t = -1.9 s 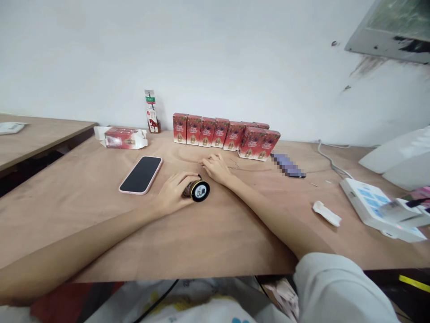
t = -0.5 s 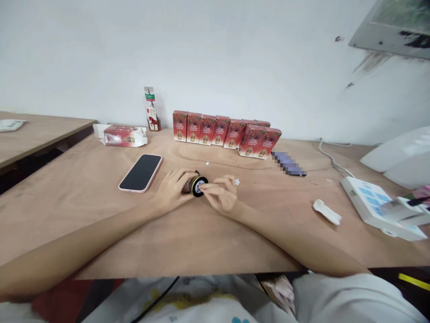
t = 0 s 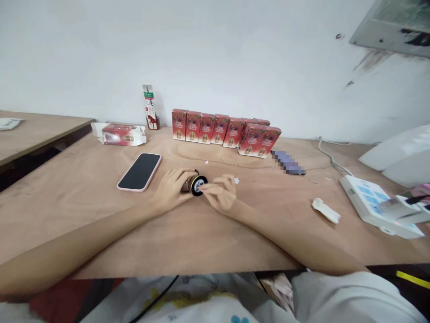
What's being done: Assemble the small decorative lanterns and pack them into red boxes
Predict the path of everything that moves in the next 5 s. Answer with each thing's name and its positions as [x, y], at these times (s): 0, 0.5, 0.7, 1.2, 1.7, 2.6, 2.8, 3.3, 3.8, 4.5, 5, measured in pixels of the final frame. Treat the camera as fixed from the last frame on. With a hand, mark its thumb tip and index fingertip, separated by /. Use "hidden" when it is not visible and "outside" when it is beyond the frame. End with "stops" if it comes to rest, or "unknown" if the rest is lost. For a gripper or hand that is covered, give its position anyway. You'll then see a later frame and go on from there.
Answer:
small bronze lantern: [194, 184] [191, 179] [190, 177] [189, 176] [189, 177] [196, 184] [196, 185] [196, 186] [195, 186] [193, 182] [195, 181]
white battery cover: [236, 180] [236, 180] [236, 180] [221, 179] [211, 179] [211, 176] [203, 186] [202, 190] [202, 190] hidden hidden
left hand: [197, 191]/[197, 177] [194, 186]/[193, 172] [193, 184]/[192, 170] [190, 183]/[189, 170] [190, 182]/[190, 169] [194, 190]/[200, 177] [194, 189]/[201, 176] [195, 191]/[203, 178] [197, 192]/[201, 174] [194, 187]/[197, 175] [194, 187]/[194, 167]
right hand: [205, 187]/[204, 193] [200, 193]/[193, 187] [203, 193]/[197, 186] [228, 180]/[224, 180] [215, 182]/[210, 184] [219, 178]/[216, 181] [211, 188]/[211, 190] [207, 186]/[207, 188] [206, 187]/[208, 189] [202, 199]/[198, 191] [204, 197]/[204, 200]

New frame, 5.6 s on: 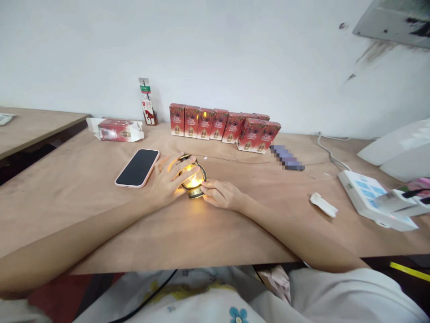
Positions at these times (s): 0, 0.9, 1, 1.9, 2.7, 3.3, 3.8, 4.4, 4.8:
small bronze lantern: [192, 177] [187, 168] [187, 167] [186, 167] [186, 167] [185, 167] [184, 167] [185, 167] [172, 157]
white battery cover: hidden [192, 175] [191, 173] [191, 173] [192, 173] [192, 172] [193, 173] [194, 174] [166, 155]
tiny white plastic piece: [205, 158] hidden hidden [204, 158] [197, 174] [194, 177] [194, 176] hidden hidden
left hand: [189, 181]/[198, 169] [186, 174]/[184, 156] [185, 173]/[183, 155] [184, 175]/[182, 156] [185, 175]/[182, 157] [185, 175]/[182, 157] [187, 176]/[182, 155] [188, 176]/[182, 156] [182, 163]/[178, 152]
right hand: [204, 196]/[199, 196] [203, 159]/[207, 160] [204, 158]/[207, 160] [207, 155]/[207, 159] [199, 175]/[198, 176] [197, 177]/[192, 177] [196, 177]/[192, 179] [196, 177]/[193, 178] [219, 156]/[231, 145]

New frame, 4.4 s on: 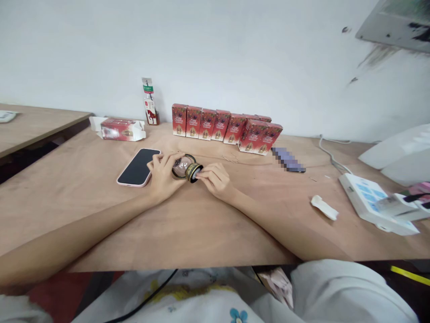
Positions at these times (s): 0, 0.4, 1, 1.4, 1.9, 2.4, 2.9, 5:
small bronze lantern: [186, 167] [173, 156] [173, 158] [175, 160] [178, 159] [181, 161] [181, 161] [190, 158]
white battery cover: [196, 174] [168, 155] hidden hidden hidden hidden hidden hidden
left hand: [189, 176]/[184, 156] [184, 162]/[180, 152] [170, 152]/[180, 156] [180, 161]/[181, 159] [183, 159]/[186, 155] [184, 162]/[188, 157] [184, 161]/[188, 157] [186, 157]/[193, 155]
right hand: [198, 177]/[195, 178] [221, 156]/[233, 146] [220, 152]/[213, 161] [203, 171]/[212, 162] [198, 175]/[203, 157] [194, 179]/[203, 153] [194, 178]/[200, 157] [192, 179]/[191, 156]

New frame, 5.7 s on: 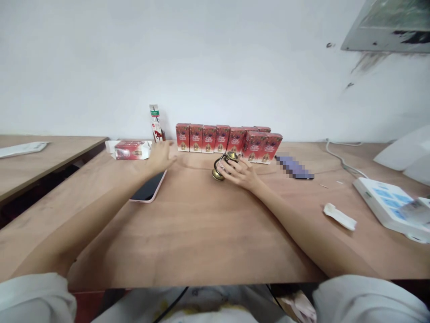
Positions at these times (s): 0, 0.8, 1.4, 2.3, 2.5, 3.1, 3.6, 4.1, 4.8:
red lantern box with white flaps: [129, 150] [131, 165] [176, 178] [178, 180] [178, 181] [177, 181] [177, 182] [178, 184] [179, 187]
left hand: [174, 157]/[173, 146] [148, 161]/[133, 153] [189, 191]/[195, 180] [189, 191]/[197, 189] [189, 193]/[194, 189] [190, 192]/[196, 186] [192, 193]/[196, 186] [193, 195]/[195, 185] [193, 199]/[195, 191]
right hand: [225, 172]/[215, 171] [202, 202]/[197, 207] [204, 184]/[207, 176] [206, 184]/[203, 184] [203, 186]/[204, 191] [201, 187]/[198, 190] [202, 187]/[198, 176] [205, 184]/[206, 179] [199, 194]/[200, 190]

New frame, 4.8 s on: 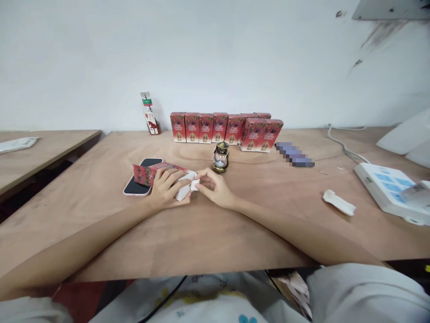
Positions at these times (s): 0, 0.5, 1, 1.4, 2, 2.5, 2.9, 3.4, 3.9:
small bronze lantern: [220, 157] [220, 157] [220, 157] [219, 159] [190, 141] [203, 138] hidden hidden hidden
red lantern box with white flaps: [169, 179] [177, 183] [184, 161] [182, 163] [194, 168] [203, 173] stops
left hand: [189, 191]/[191, 183] [192, 198]/[196, 190] [184, 181]/[169, 155] [186, 175]/[165, 151] unknown
right hand: [195, 186]/[196, 182] [191, 195]/[189, 174] [195, 191]/[185, 194] [215, 159]/[217, 144] [200, 118]/[201, 100] [199, 145]/[203, 120] [199, 158]/[203, 160] [203, 154]/[199, 116] [201, 151]/[187, 144]

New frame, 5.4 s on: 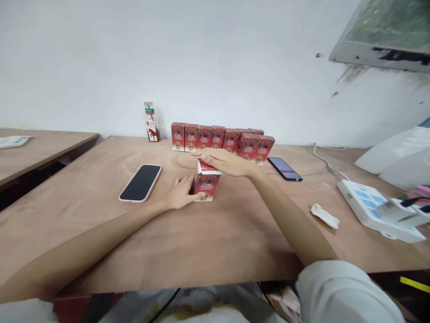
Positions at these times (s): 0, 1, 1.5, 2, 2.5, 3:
red lantern box with white flaps: [207, 180] [205, 181] [202, 178] [204, 175] [207, 143] [205, 142]
closed red lantern box: [178, 136] [178, 136] [178, 136] [178, 136] [177, 137] [159, 144]
closed red lantern box: [191, 137] [191, 137] [191, 137] [191, 137] [189, 138] [176, 144]
left hand: [205, 192]/[202, 179] [205, 190]/[201, 180] [203, 188]/[198, 175] [204, 190]/[204, 173] [187, 135]/[189, 119] [178, 142]/[172, 133]
right hand: [200, 158]/[188, 157] [201, 167]/[192, 160] [206, 162]/[192, 156] [210, 173]/[199, 164] [209, 144]/[201, 131] [233, 137]/[230, 124]

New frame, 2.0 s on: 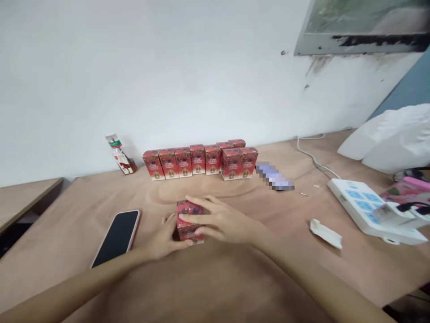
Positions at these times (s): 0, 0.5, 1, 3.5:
red lantern box with white flaps: [191, 222] [189, 173] stops
closed red lantern box: [154, 165] [155, 169] [135, 184] [169, 177]
closed red lantern box: [169, 163] [169, 166] [155, 177] [186, 173]
closed red lantern box: [232, 164] [232, 164] [230, 168] [222, 164]
closed red lantern box: [248, 163] [248, 163] [246, 166] [237, 160]
left hand: [193, 242]/[192, 211] [165, 166]/[164, 145] [156, 178]/[148, 166] [161, 163]/[169, 163]
right hand: [194, 231]/[179, 219] [190, 173]/[178, 161] [214, 161]/[209, 145] [224, 141]/[221, 129]

